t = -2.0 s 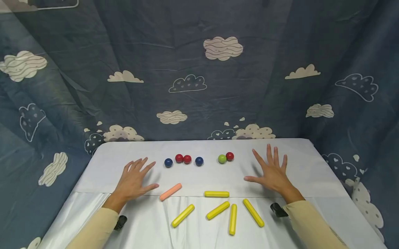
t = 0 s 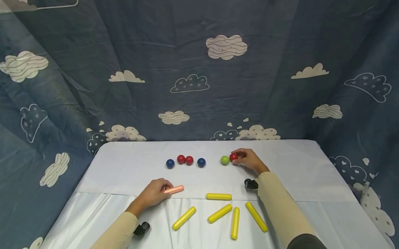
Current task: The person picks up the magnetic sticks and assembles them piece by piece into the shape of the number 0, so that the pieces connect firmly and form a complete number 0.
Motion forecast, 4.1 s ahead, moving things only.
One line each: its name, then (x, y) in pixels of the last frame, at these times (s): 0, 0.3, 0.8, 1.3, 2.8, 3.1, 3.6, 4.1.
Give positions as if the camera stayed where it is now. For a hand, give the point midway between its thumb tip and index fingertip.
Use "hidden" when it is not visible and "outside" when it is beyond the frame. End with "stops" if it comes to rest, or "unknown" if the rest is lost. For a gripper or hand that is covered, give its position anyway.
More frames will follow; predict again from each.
pink magnetic stick: (173, 190) (174, 184) (191, 175) (195, 172) stops
red magnetic ball: (234, 158) (234, 157) (234, 158) (234, 158) (220, 169) (212, 171) stops
left hand: (178, 191) (180, 184) (196, 175) (200, 172) stops
right hand: (237, 156) (238, 157) (238, 157) (238, 157) (224, 169) (216, 170) stops

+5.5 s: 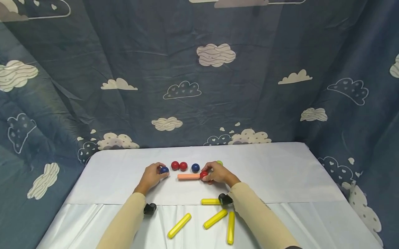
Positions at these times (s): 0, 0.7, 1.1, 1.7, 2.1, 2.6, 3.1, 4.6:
blue magnetic ball: (164, 171) (170, 177) (172, 177) stops
yellow magnetic stick: (180, 225) (180, 225) (180, 225) (180, 225) (180, 225) (180, 225) (180, 225) (169, 194)
left hand: (173, 170) (177, 176) (179, 176) (180, 176) (180, 175) (181, 196) (193, 219) (177, 187)

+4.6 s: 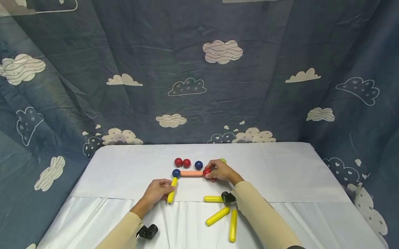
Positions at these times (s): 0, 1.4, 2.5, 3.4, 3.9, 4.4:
red magnetic ball: (178, 163) (178, 163) (178, 163) (171, 162) (166, 186) (167, 205)
left hand: (180, 184) (179, 183) (183, 159) (180, 161) (174, 185) (177, 205)

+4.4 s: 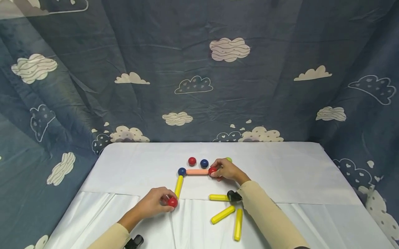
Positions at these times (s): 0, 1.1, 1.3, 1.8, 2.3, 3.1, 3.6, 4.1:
yellow magnetic stick: (223, 214) (223, 214) (223, 214) (223, 214) (223, 214) (223, 214) (223, 214) (209, 219)
left hand: (182, 202) (183, 200) (184, 201) (184, 203) (185, 203) (223, 208) (227, 215) (214, 219)

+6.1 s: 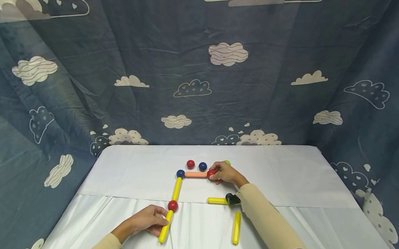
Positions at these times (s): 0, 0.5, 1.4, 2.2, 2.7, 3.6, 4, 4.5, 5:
red magnetic ball: (191, 165) (191, 165) (191, 165) (191, 164) (178, 162) (155, 231) (153, 248) (158, 247) (165, 246)
left hand: (176, 219) (175, 218) (189, 161) (199, 165) (187, 164) (165, 233) outside (170, 247) (175, 246)

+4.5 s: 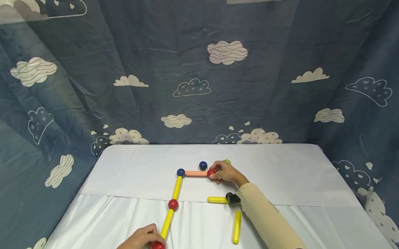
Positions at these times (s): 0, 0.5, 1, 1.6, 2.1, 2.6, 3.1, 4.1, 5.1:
red magnetic ball: (159, 246) (166, 245) stops
yellow magnetic stick: (220, 200) (220, 200) (220, 200) (220, 200) (220, 200) (221, 200) (211, 217) (192, 248) (189, 248)
left hand: (170, 246) (176, 245) (177, 246) (178, 241) stops
right hand: (215, 173) (216, 173) (215, 172) (215, 171) (219, 178) (225, 201) (215, 218) (196, 248) (197, 242)

